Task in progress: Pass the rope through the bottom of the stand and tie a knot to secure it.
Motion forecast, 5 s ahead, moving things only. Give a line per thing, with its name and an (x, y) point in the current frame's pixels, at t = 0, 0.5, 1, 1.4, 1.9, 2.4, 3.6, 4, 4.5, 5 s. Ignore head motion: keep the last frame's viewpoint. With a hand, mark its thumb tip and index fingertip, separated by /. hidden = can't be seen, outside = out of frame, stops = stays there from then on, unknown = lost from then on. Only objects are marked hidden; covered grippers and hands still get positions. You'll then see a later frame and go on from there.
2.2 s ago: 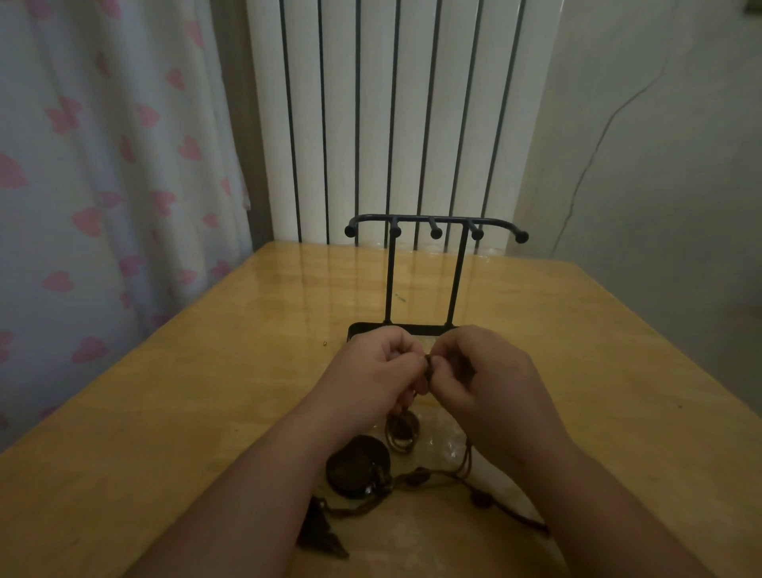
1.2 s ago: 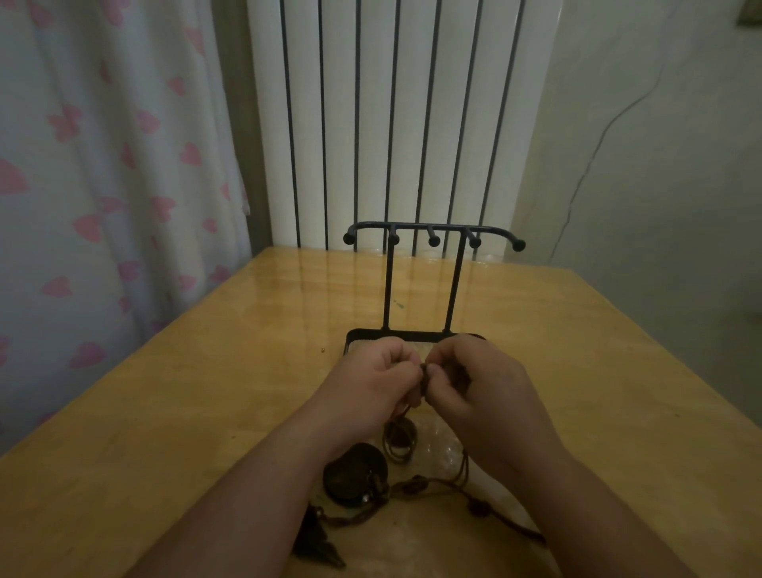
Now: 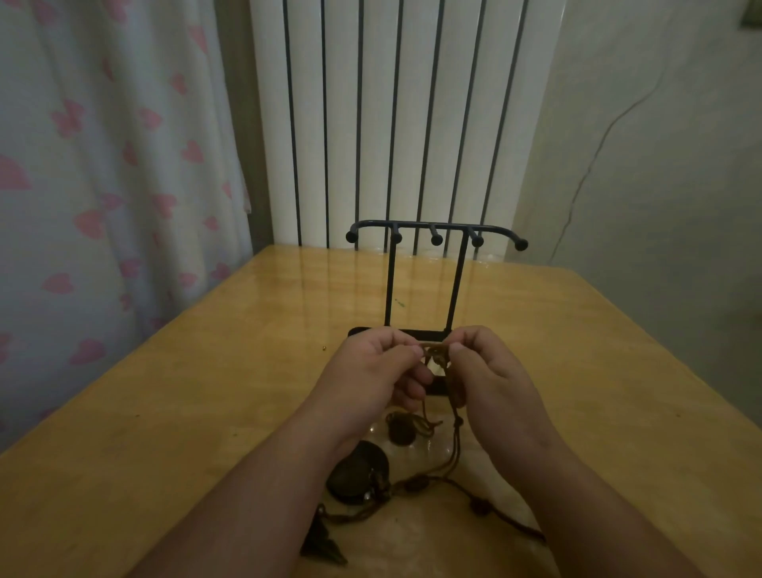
brown cord necklace with round dark pendant: (436, 355) (436, 359) (436, 359) (435, 365) (438, 364) (431, 367) (434, 377) (413, 381) (438, 373) (430, 407)
left hand: (416, 349)/(429, 356) (414, 354)/(429, 371) (413, 354)/(422, 374) (415, 357)/(426, 373) (423, 355)/(419, 334) (411, 354)/(429, 341) (391, 369)/(409, 364) (384, 370)/(408, 354) (419, 357)/(436, 344) (417, 343)/(426, 330)
right hand: (454, 344)/(436, 351) (450, 347)/(451, 322) (474, 363)/(462, 331) (459, 333)/(442, 352) (449, 352)/(438, 370) (459, 359)/(442, 348) (490, 331)/(479, 337) (518, 330)/(536, 330) (497, 329)/(496, 333) (428, 355)/(429, 344)

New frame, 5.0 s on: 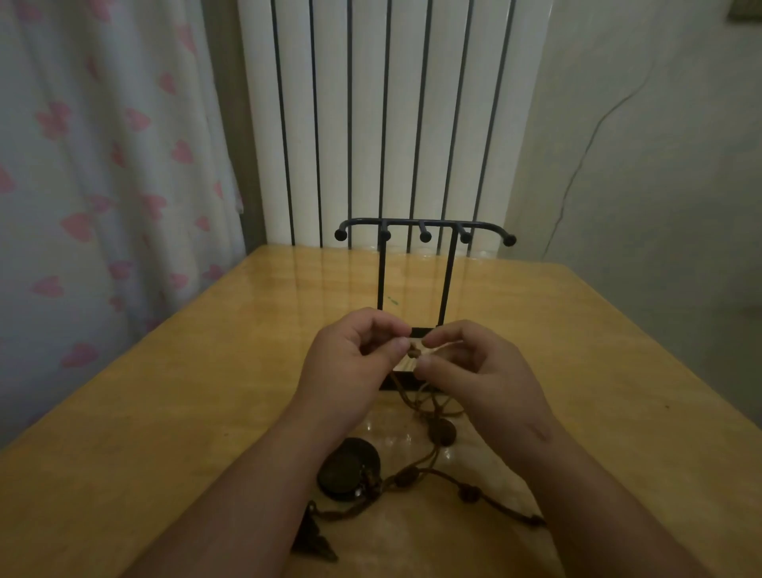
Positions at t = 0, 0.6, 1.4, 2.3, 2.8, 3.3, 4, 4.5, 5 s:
brown cord necklace with round dark pendant: (419, 403) (437, 361) (433, 350) (428, 362) (424, 380) (422, 386) (421, 366) stops
left hand: (406, 340)/(415, 327) (386, 319)/(397, 320) (426, 349)/(428, 352) (415, 354)/(425, 369) (422, 363)/(423, 377) (421, 371)/(424, 388) (413, 353)/(425, 370) stops
right hand: (417, 352)/(417, 341) (442, 356)/(427, 366) (442, 345)/(432, 349) (432, 355)/(419, 379) (423, 371)/(420, 368) (420, 381)/(426, 385) (430, 357)/(430, 355) (426, 359)/(424, 363) (423, 359)/(418, 351)

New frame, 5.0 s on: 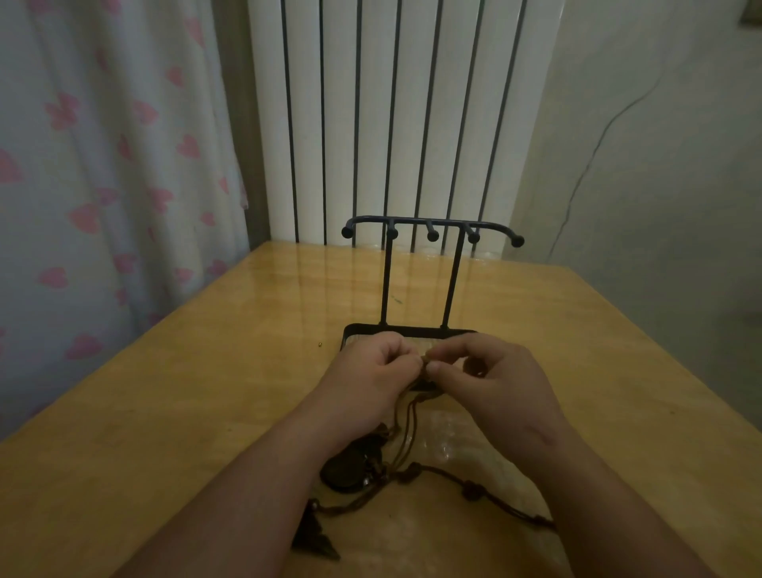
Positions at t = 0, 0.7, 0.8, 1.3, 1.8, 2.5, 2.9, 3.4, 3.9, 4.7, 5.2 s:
brown cord necklace with round dark pendant: (424, 367) (425, 363) (425, 362) (421, 376) (420, 378) (425, 381) (428, 378) (419, 383) (423, 382) (444, 357) (434, 369)
left hand: (423, 352)/(427, 369) (410, 346)/(421, 366) (407, 345)/(418, 366) (397, 357)/(409, 372) (394, 362)/(401, 351) (404, 355)/(412, 345) (403, 364)/(421, 363) (410, 373)/(414, 344) (433, 364)/(419, 340) (400, 344)/(412, 336) (373, 356)/(388, 312)
right hand: (428, 359)/(424, 350) (464, 350)/(463, 345) (448, 353)/(444, 360) (481, 345)/(469, 350) (462, 351)/(456, 375) (435, 361)/(432, 387) (468, 326)/(446, 340) (536, 298)/(508, 300) (468, 335)/(462, 337) (496, 363)/(489, 369) (455, 360)/(437, 365)

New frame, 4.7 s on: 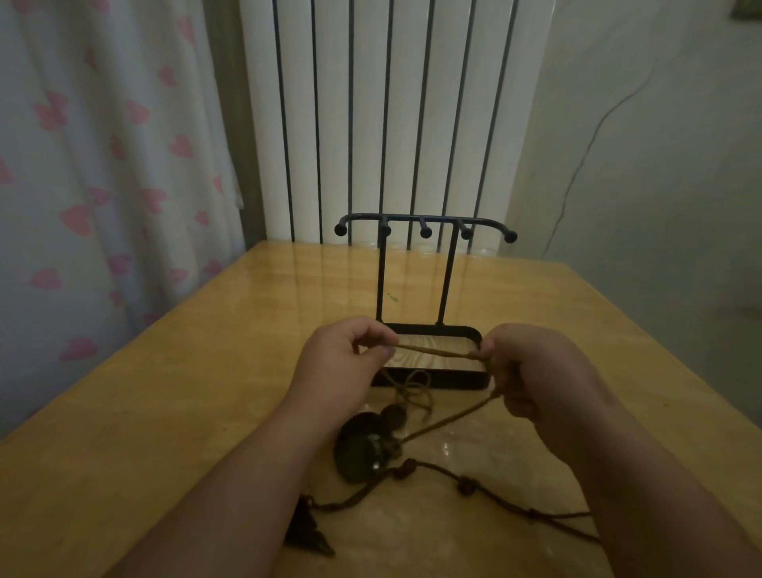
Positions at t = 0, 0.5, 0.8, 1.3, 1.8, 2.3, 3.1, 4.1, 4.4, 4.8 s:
brown cord necklace with round dark pendant: (438, 353) (428, 365) (425, 356) (428, 354) (425, 356) (424, 368) (423, 371) stops
left hand: (394, 341)/(405, 333) (367, 354)/(382, 310) (408, 352)/(419, 349) (424, 353)/(424, 355) (418, 355)/(424, 357) (419, 365)/(424, 370) (417, 360)/(422, 366) (417, 363)/(419, 374) (424, 360)/(424, 372) (420, 362)/(426, 371)
right hand: (489, 358)/(482, 365) (448, 356)/(430, 362) (436, 352)/(425, 346) (437, 349)/(429, 342) (432, 350)/(421, 348) (427, 368)/(422, 368) (423, 367)/(422, 369) (415, 365)/(417, 371) (418, 365)/(426, 368) (416, 366)/(419, 369)

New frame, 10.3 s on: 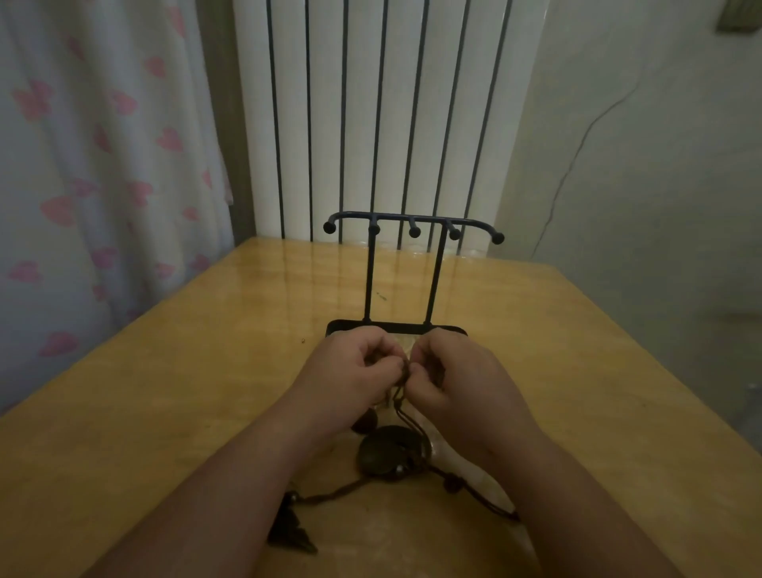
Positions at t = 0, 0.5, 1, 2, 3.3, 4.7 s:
left hand: (404, 357)/(412, 365) (404, 357)/(410, 364) (405, 359)/(409, 368) (397, 350)/(403, 362) (400, 349)/(408, 357) (382, 346)/(395, 349)
right hand: (402, 366)/(405, 369) (402, 367)/(405, 370) (402, 371)/(408, 373) (407, 358)/(401, 355) (412, 358)/(412, 360) (421, 347)/(410, 353)

